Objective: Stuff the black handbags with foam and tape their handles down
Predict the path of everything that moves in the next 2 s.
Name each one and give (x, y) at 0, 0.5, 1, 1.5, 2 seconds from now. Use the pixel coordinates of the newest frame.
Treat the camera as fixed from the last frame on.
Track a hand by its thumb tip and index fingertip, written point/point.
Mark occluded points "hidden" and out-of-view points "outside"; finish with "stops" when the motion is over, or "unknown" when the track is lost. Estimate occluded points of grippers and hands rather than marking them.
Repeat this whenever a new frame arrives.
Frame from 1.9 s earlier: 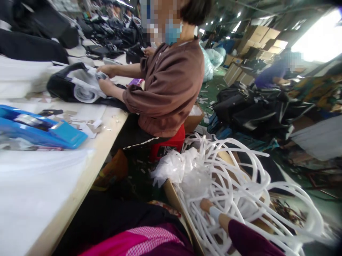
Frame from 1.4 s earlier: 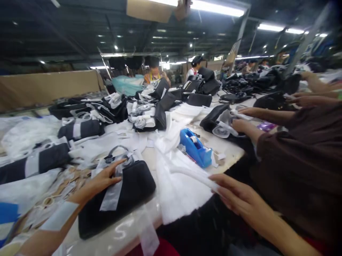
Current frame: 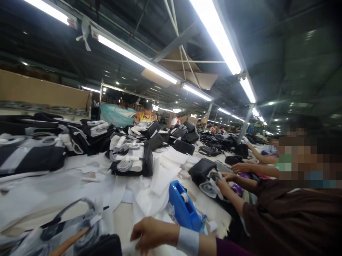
white foam tube: (133, 245) (117, 242) (106, 244) hidden hidden
right hand: (136, 255)/(131, 253) (119, 254)/outside outside (86, 240)/(72, 247) outside

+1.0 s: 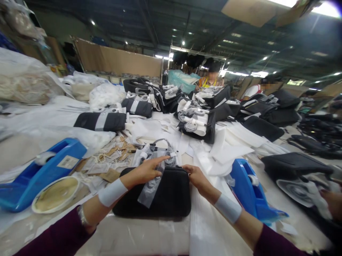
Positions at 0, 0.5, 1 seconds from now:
right hand: (183, 178)/(178, 173) (173, 159)/(165, 158) (148, 170)/(144, 172)

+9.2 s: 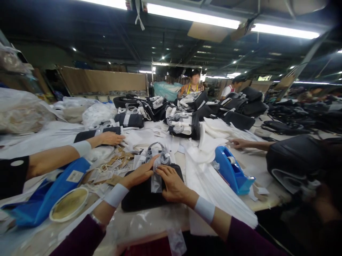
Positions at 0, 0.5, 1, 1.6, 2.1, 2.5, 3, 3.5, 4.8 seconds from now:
translucent plastic strip: (157, 181) (155, 182) (150, 183) (154, 183) (155, 187) (154, 189) (153, 192) (155, 184) hidden
left hand: (151, 173)/(160, 157) (151, 171)/(168, 158) unknown
right hand: (165, 190)/(156, 171) (160, 184)/(153, 176) (155, 188)/(149, 188) (157, 193)/(155, 196) (180, 243)/(168, 233) (160, 247)/(156, 253) (154, 218)/(148, 227) (157, 170)/(156, 174) (254, 165)/(252, 166)

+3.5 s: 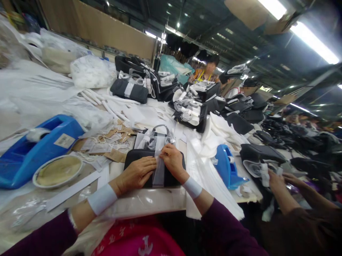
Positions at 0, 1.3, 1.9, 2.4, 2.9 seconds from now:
piece of clear tape: hidden hidden (254, 179) (226, 159) (156, 143)
right hand: (162, 154)/(161, 158) (256, 169)/(253, 170) (255, 181)/(252, 179) (226, 171)/(227, 177) (159, 151)/(163, 154)

